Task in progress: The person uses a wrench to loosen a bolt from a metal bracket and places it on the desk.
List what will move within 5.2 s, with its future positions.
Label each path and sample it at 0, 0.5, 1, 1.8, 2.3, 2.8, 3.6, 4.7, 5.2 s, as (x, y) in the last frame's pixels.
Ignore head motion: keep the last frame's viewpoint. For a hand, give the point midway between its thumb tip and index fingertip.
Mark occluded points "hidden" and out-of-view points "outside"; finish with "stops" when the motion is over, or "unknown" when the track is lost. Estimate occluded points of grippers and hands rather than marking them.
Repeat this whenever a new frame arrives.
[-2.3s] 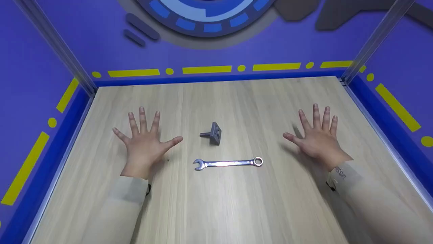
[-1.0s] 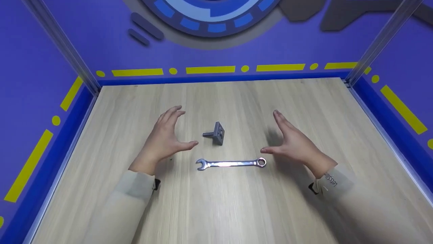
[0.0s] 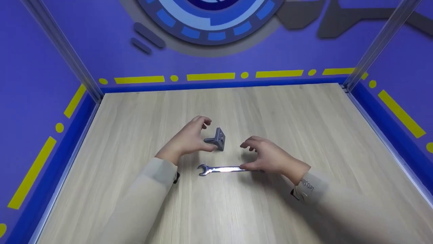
silver combination wrench: (232, 169) (231, 169) (232, 169) (246, 155) (248, 133) (246, 133) (242, 135) (259, 126) (248, 129)
square gray metal bracket: (220, 139) (219, 139) (219, 138) (206, 130) (207, 126) (210, 122) (214, 125) (217, 122) (210, 117)
silver hex bolt: (212, 140) (212, 139) (212, 138) (201, 133) (200, 130) (204, 126) (209, 127) (214, 123) (208, 119)
left hand: (217, 137) (222, 141) (223, 142) (209, 134) (210, 129) (212, 126) (214, 127) (217, 125) (212, 119)
right hand: (243, 159) (239, 172) (240, 173) (253, 160) (257, 140) (253, 140) (247, 141) (260, 131) (253, 134)

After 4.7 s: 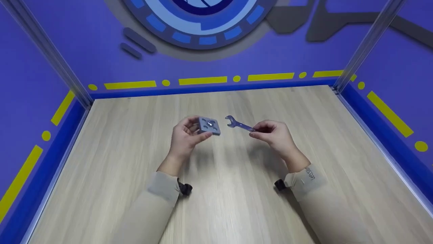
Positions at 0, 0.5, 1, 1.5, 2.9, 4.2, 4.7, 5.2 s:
silver combination wrench: (252, 129) (241, 132) (239, 132) (240, 134) (254, 127) (248, 137) (250, 151) (268, 130)
square gray metal bracket: (209, 126) (202, 121) (207, 123) (211, 125) (217, 127) (222, 137) (225, 169) (214, 154)
silver hex bolt: (206, 127) (201, 124) (206, 126) (209, 127) (215, 128) (221, 136) (223, 170) (213, 153)
left hand: (209, 129) (204, 124) (210, 127) (214, 129) (218, 130) (224, 139) (228, 167) (217, 153)
right hand: (253, 135) (246, 138) (244, 139) (242, 140) (257, 131) (252, 141) (255, 153) (272, 131)

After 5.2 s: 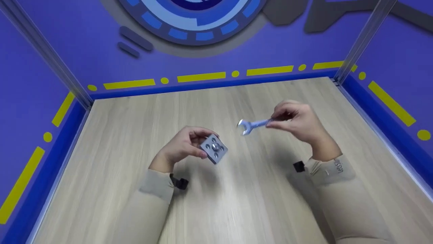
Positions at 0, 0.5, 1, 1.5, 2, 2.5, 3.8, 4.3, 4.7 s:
silver combination wrench: (267, 122) (309, 88) (319, 95) (320, 106) (319, 110) (318, 110) (324, 112) stops
square gray metal bracket: (214, 149) (195, 128) (198, 129) (198, 130) (196, 130) (196, 129) (211, 115) stops
silver hex bolt: (212, 148) (194, 129) (196, 130) (196, 130) (194, 130) (193, 129) (209, 116) stops
left hand: (216, 148) (199, 128) (199, 130) (200, 131) (199, 130) (198, 129) (216, 117) stops
right hand: (272, 124) (311, 93) (320, 99) (323, 111) (323, 115) (319, 114) (218, 118) stops

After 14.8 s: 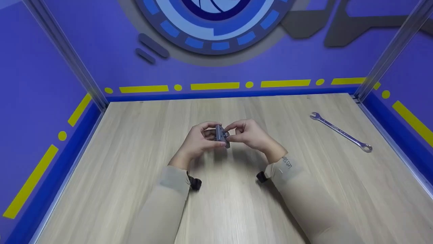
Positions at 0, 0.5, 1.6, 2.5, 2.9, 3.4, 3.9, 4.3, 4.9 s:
square gray metal bracket: (221, 135) (221, 135) (222, 133) (226, 137) (228, 137) (230, 137) (228, 139) stops
left hand: (226, 137) (225, 137) (227, 135) (232, 140) (233, 139) (235, 139) (232, 140) stops
right hand: (228, 138) (226, 135) (229, 135) (233, 140) (234, 138) (240, 138) (234, 141) stops

